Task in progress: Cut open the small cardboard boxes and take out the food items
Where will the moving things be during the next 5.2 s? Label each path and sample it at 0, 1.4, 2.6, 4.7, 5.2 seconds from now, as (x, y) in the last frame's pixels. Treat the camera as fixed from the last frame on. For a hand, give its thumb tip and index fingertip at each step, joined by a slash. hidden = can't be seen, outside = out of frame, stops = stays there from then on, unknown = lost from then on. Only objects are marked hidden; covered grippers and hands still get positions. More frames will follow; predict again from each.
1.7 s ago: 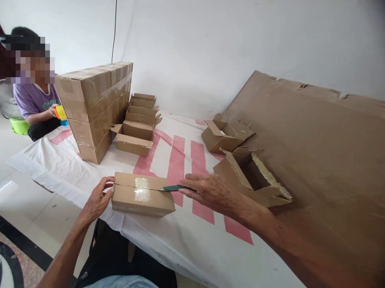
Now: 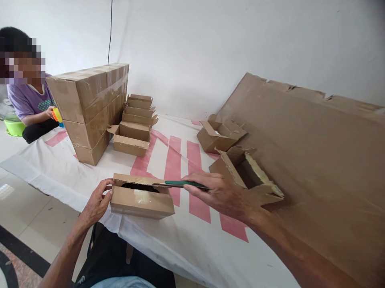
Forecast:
green utility knife: (179, 184) (201, 215) stops
left hand: (113, 189)/(116, 183) (121, 212)/(120, 168) (113, 188)/(119, 171) unknown
right hand: (185, 183)/(181, 187) (152, 210)/(153, 173) (169, 191)/(163, 173) unknown

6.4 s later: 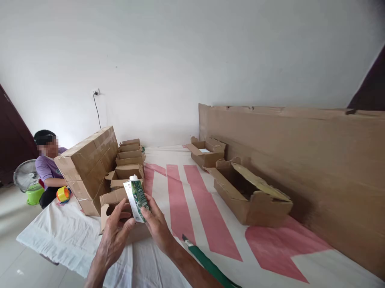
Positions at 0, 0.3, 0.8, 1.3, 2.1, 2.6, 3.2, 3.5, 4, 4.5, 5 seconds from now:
green and white drink carton: (137, 199) (134, 187) (131, 196) (133, 197) stops
left hand: (132, 218)/(128, 199) (134, 198)/(131, 182) (135, 204)/(131, 189) (136, 208)/(129, 191) (138, 212)/(130, 193) (140, 215)/(130, 193) stops
right hand: (142, 206)/(137, 194) (137, 195)/(136, 180) (138, 203)/(134, 187) stops

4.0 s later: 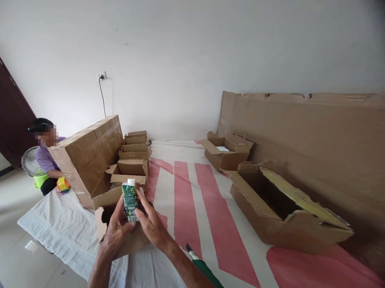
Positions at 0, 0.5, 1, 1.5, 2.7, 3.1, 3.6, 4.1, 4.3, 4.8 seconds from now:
small plain cardboard box: (121, 223) (121, 223) (121, 223) (121, 223) (125, 215) (142, 252) (136, 246) stops
green and white drink carton: (130, 200) (130, 200) (131, 200) (125, 184) (150, 177) (161, 183) (147, 197) (140, 199) (133, 196) (128, 195)
left hand: (138, 221)/(128, 192) (138, 221)/(128, 191) (139, 221)/(129, 191) (129, 206)/(129, 177) (118, 204)/(120, 188) (134, 233)/(143, 221) (140, 201)/(134, 179) (138, 200)/(132, 193) (131, 196)/(126, 191) (128, 192)/(123, 194)
right hand: (136, 208)/(134, 188) (136, 208)/(134, 189) (136, 208)/(134, 188) (129, 191)/(127, 173) (149, 184)/(152, 165) (160, 190)/(161, 173) (150, 205)/(146, 189) (152, 199)/(146, 194) (158, 198)/(145, 205) unknown

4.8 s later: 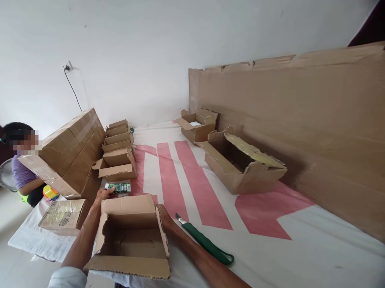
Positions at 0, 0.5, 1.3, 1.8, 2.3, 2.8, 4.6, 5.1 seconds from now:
small plain cardboard box: (131, 238) (131, 238) (131, 238) (131, 238) (131, 238) (131, 238) (137, 243) (132, 225)
green and white drink carton: (119, 188) (121, 183) (125, 176) (123, 172) (120, 168) stops

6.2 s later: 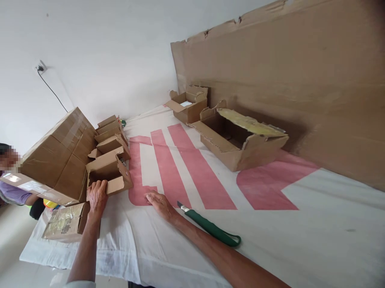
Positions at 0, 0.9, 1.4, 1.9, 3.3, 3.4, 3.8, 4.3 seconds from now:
small plain cardboard box: (109, 175) (110, 167) stops
small printed box with yellowish tape: (66, 222) (66, 222) (66, 222) (66, 222) (108, 231) (114, 230) (123, 229) (123, 230)
left hand: (102, 192)/(107, 185) (114, 189)/(113, 185) (122, 176)/(122, 183) (122, 175)/(119, 174) (87, 230)/(81, 221) (92, 232)/(88, 221) (97, 234)/(96, 228) (94, 234)/(95, 230)
right hand: (146, 195)/(144, 201) (146, 195)/(146, 202) (146, 195)/(143, 201) (147, 195)/(143, 200) (147, 202)/(144, 205) (147, 202)/(144, 205) (146, 202)/(146, 209) (145, 205)/(143, 210)

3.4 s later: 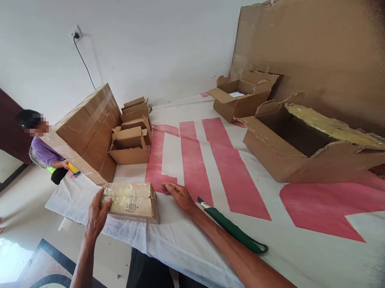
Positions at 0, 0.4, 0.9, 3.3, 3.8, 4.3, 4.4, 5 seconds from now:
green utility knife: (232, 228) (232, 228) (232, 228) (232, 228) (232, 228) (221, 212) (225, 217) (201, 214)
small printed box with yellowish tape: (129, 202) (138, 202) (139, 203) hidden hidden (138, 206) (139, 207) (135, 213)
left hand: (109, 198)/(105, 189) (114, 200)/(112, 196) (111, 200)/(111, 197) unknown

